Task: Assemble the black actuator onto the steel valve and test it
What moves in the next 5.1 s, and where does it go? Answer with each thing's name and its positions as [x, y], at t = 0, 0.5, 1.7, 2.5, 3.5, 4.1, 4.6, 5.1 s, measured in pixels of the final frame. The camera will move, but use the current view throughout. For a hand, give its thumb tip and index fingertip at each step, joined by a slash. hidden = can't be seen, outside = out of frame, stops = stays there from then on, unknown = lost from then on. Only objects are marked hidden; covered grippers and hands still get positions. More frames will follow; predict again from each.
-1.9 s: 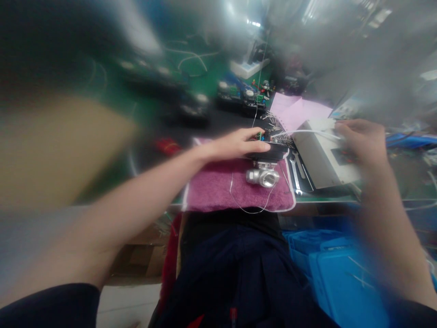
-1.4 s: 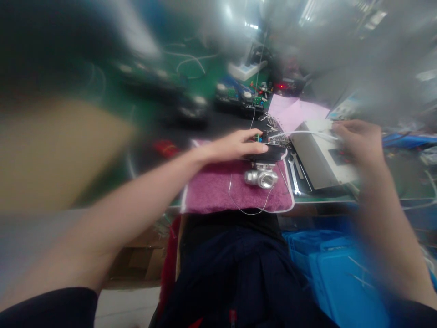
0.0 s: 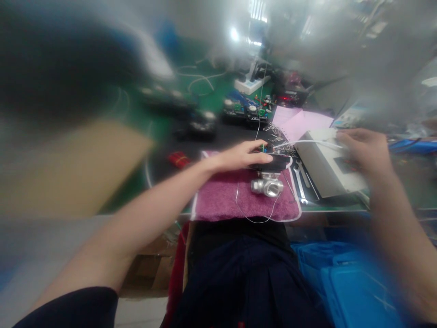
black actuator with steel valve: [269, 169] [269, 169] [268, 170] [268, 169] [269, 170] [269, 170] [279, 176] [289, 179]
left hand: [272, 158]/[273, 152] [269, 158]/[272, 151] [270, 158]/[272, 151] [273, 159]/[274, 153] [272, 158]/[274, 153] [272, 159]/[274, 154] [300, 159]/[275, 157] [314, 162]/[294, 151]

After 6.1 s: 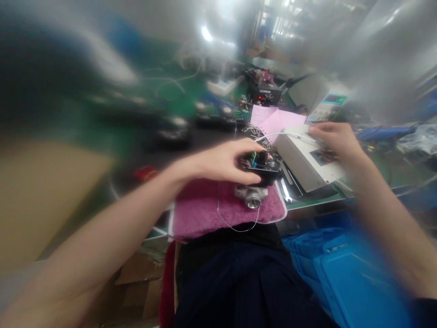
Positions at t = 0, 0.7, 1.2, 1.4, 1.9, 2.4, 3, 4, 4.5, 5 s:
black actuator with steel valve: [257, 177] [252, 171] [247, 173] [243, 182] [229, 172] [228, 174] [232, 175] [253, 179] [252, 175] [265, 186]
left hand: [258, 181]/[269, 160] [249, 164]/[252, 150] [244, 169]/[254, 153] [221, 189]/[244, 168] [208, 175]/[223, 157] [210, 174]/[221, 157] [209, 177]/[224, 160] [241, 184]/[260, 159] [250, 166]/[257, 155] [254, 186]/[261, 175]

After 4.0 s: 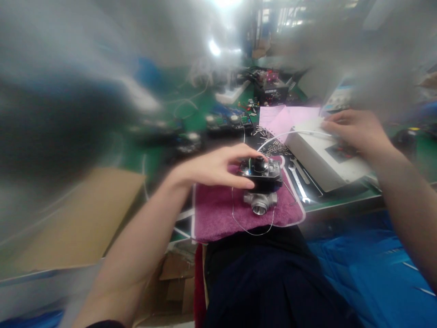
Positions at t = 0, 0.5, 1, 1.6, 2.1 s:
black actuator with steel valve: [261, 182] [261, 178] [273, 188] [272, 185] [263, 185]
left hand: [250, 188]/[267, 162] [257, 170]/[265, 157] [261, 189]/[268, 178] [263, 184]/[268, 172] [249, 188]/[252, 177]

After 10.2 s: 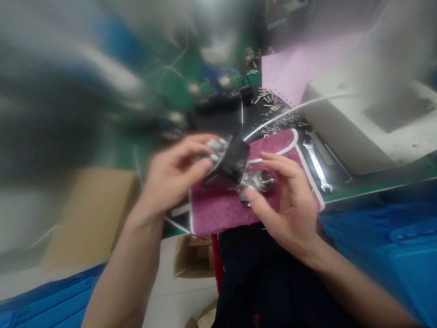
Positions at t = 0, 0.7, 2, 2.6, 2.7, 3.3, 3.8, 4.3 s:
black actuator with steel valve: [235, 167] [248, 156] [251, 160] [251, 160] [252, 163] [231, 163] [225, 167] [224, 168]
left hand: [218, 163]/[219, 157] [239, 132]/[240, 141] [243, 141]/[249, 131] [241, 142]/[247, 131] [241, 146]/[248, 132] [212, 152]/[230, 135] [209, 166]/[225, 145] [210, 172]/[226, 146]
right hand: [254, 191]/[264, 163] [276, 158]/[273, 149] [275, 158]/[274, 155] [273, 160]/[273, 155] [273, 161]/[274, 156] [243, 196]/[241, 173] [232, 202]/[225, 183] [235, 205]/[228, 188]

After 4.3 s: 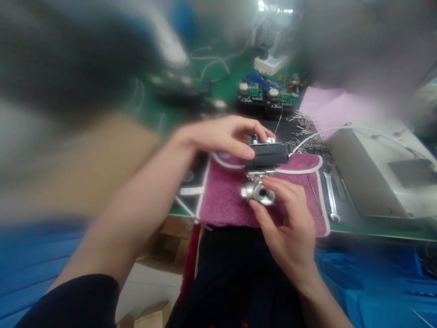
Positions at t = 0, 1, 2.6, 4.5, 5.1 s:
black actuator with steel valve: [264, 166] [266, 168] [261, 164] [261, 160] [261, 155]
left hand: [255, 164]/[268, 147] [259, 163]/[272, 148] [252, 152]/[266, 144] [257, 144]/[267, 143] [256, 142]/[269, 141]
right hand: [258, 203]/[263, 184] [261, 203]/[268, 186] [258, 198]/[265, 176] [255, 190]/[265, 168] [253, 187]/[265, 164]

